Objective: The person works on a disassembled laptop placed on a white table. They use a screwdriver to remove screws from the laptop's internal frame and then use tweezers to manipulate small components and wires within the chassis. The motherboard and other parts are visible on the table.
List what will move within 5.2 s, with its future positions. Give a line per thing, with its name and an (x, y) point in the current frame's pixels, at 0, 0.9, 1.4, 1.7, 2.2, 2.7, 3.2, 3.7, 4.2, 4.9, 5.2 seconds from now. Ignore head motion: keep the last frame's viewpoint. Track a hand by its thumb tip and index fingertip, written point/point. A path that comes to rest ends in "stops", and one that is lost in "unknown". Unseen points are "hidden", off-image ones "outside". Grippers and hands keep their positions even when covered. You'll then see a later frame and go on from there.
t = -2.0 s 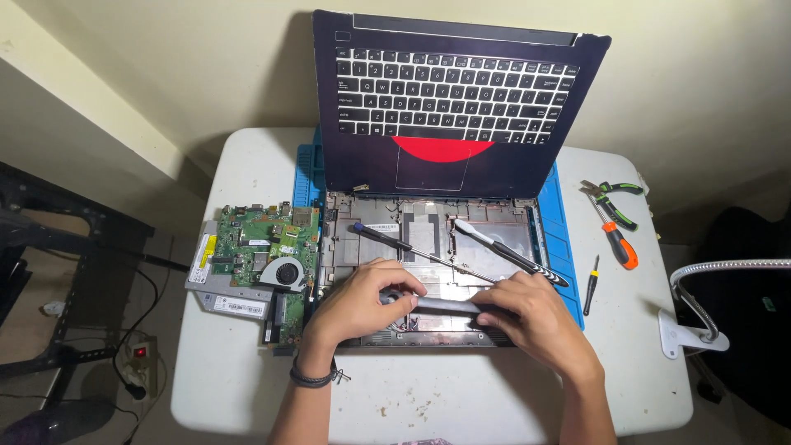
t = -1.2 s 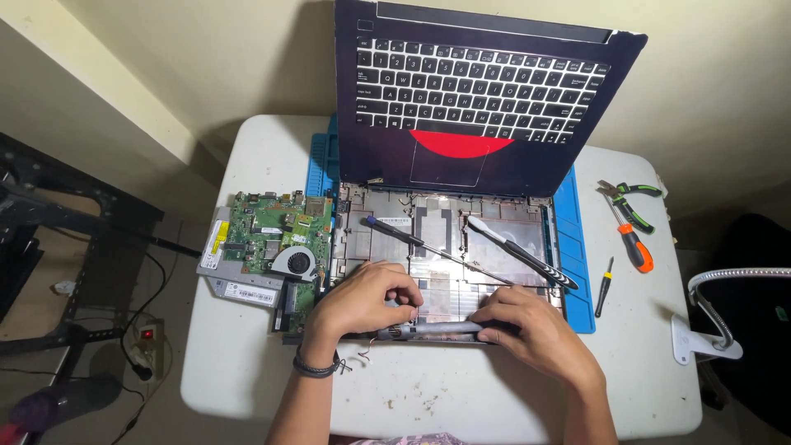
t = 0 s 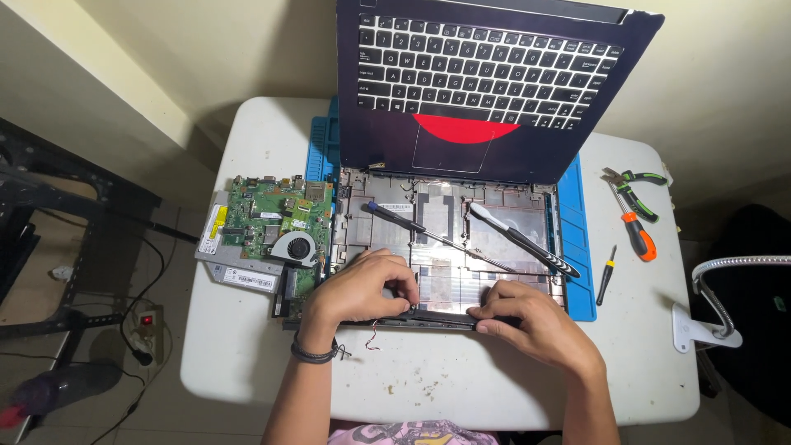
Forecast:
long black laptop speaker bar with wires: (459, 319) (467, 307) (469, 310) (471, 304) (473, 301) (476, 295) (476, 291) (468, 305) (460, 322) stops
left hand: (404, 302)/(411, 306) (386, 292)/(418, 288) (380, 280)/(418, 295) (374, 281)/(402, 294) (393, 280)/(412, 287) (394, 274)/(398, 294) (407, 298)/(406, 287) (403, 274)/(407, 277) (399, 308)/(409, 303) (407, 319)/(411, 319) (411, 326)/(408, 320)
right hand: (477, 327)/(472, 321) (494, 316)/(496, 316) (495, 322)/(498, 324) (499, 316)/(500, 318) (502, 313)/(501, 315) (509, 308)/(505, 310) (504, 306)/(499, 306) (494, 312)/(491, 317) (479, 329)/(474, 322) stops

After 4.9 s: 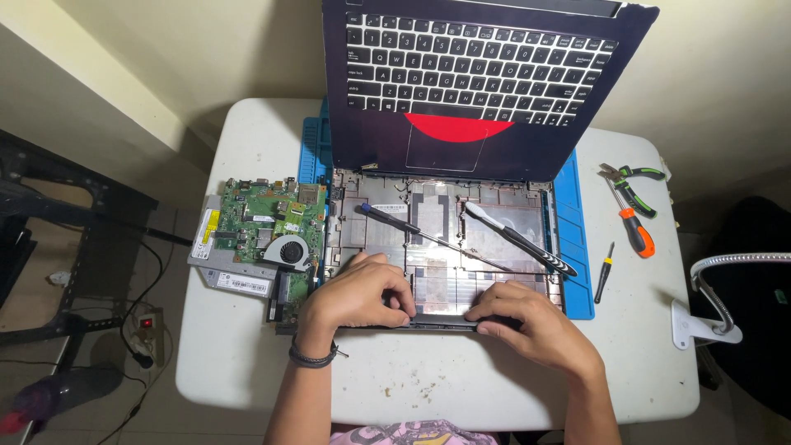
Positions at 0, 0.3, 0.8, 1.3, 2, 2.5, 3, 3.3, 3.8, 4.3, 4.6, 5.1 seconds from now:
right hand: (477, 327)/(467, 321) (477, 329)/(473, 323) (527, 325)/(521, 326) (519, 324)/(517, 329) (522, 327)/(532, 336) (540, 317)/(529, 320) (549, 317)/(543, 324) (541, 320)/(539, 326) (542, 318)/(543, 327) (546, 321)/(553, 330) (543, 317)/(547, 333) (542, 315)/(550, 333)

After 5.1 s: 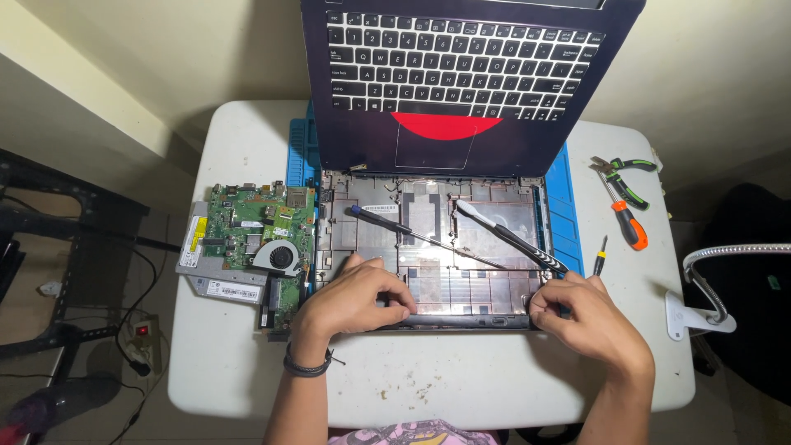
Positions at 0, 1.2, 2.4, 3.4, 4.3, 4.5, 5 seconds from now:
left hand: (408, 312)/(411, 318) (400, 329)/(409, 322) (404, 325)/(407, 319) (404, 326)/(410, 318) (401, 296)/(408, 311) (402, 297)/(410, 311) (384, 282)/(404, 294)
right hand: (537, 311)/(545, 329) (542, 316)/(546, 331) (544, 318)/(544, 325) (543, 317)/(539, 324) (531, 326)/(527, 322) stops

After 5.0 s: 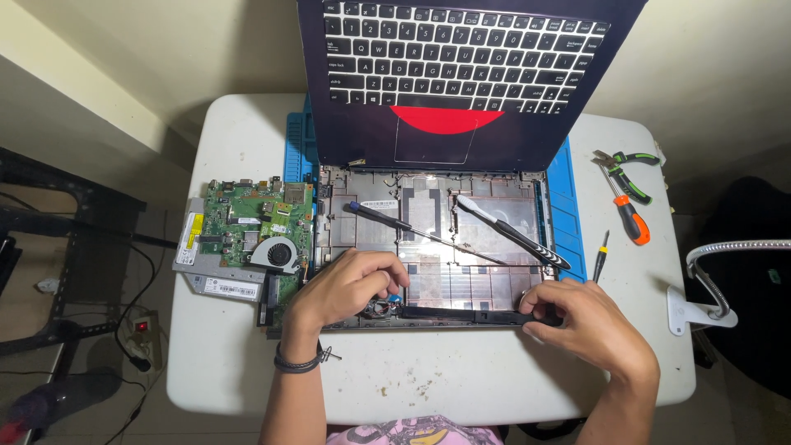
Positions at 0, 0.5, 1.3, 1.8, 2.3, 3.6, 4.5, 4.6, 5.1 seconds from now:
left hand: (382, 279)/(402, 292) (387, 318)/(404, 312) (403, 315)/(406, 319) (400, 314)/(403, 319) (416, 312)/(412, 318) (423, 310)/(437, 318) (429, 314)/(442, 318) (432, 315)/(441, 321) (422, 304)/(443, 316)
right hand: (529, 327)/(527, 320) (529, 321)/(527, 322) (539, 307)/(530, 316) (535, 312)/(531, 318) stops

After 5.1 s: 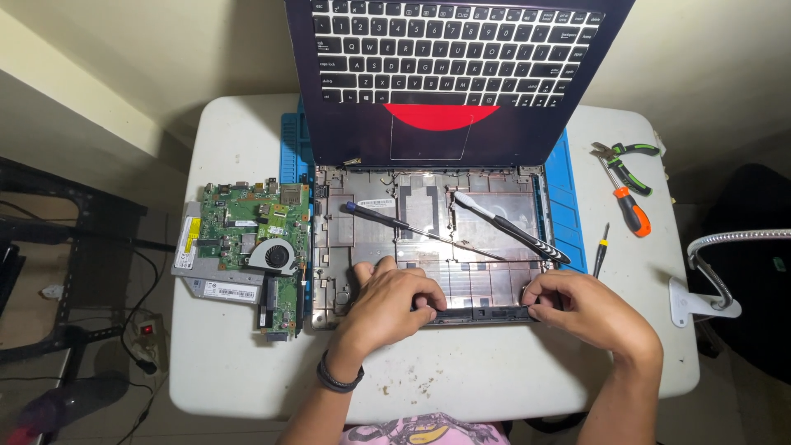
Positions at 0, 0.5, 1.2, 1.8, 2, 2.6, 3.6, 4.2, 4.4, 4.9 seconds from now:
left hand: (421, 303)/(442, 314) (448, 309)/(449, 312) (478, 308)/(472, 313) (476, 306)/(475, 312) (476, 306)/(474, 311) (475, 302)/(469, 313) (476, 307)/(485, 311) (484, 311)/(480, 313) (482, 311)/(481, 312) (475, 312)/(474, 312)
right hand: (534, 308)/(528, 313) (530, 310)/(529, 311) (537, 303)/(541, 318) (542, 308)/(540, 319) (543, 309)/(541, 320) (542, 309)/(544, 320) (538, 310)/(521, 307) stops

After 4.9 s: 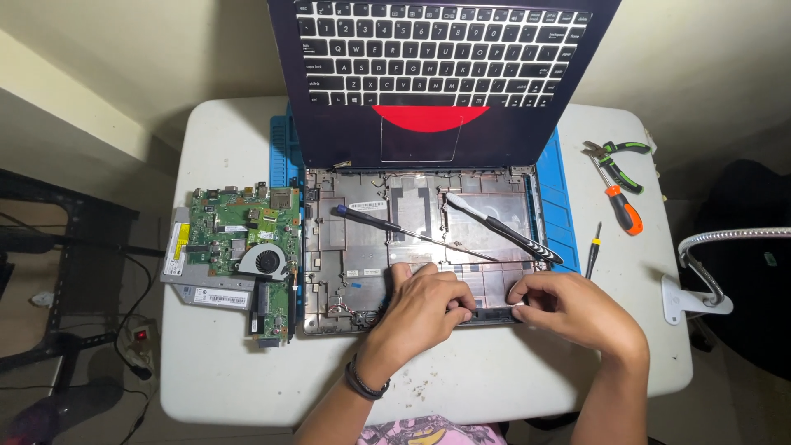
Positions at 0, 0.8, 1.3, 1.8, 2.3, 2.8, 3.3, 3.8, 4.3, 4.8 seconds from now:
left hand: (468, 314)/(467, 314) (400, 317)/(398, 320) (398, 313)/(394, 319) (421, 313)/(418, 317) (459, 320)/(467, 311) (461, 316)/(470, 312) (482, 319)/(489, 307) (485, 317)/(492, 310) stops
right hand: (519, 314)/(516, 310) (497, 311)/(508, 311) (508, 307)/(516, 306) (507, 305)/(515, 310) (517, 309)/(524, 309) (518, 294)/(517, 300) (535, 311)/(518, 307) (531, 307)/(519, 311) (527, 304)/(518, 309) (525, 301)/(516, 308)

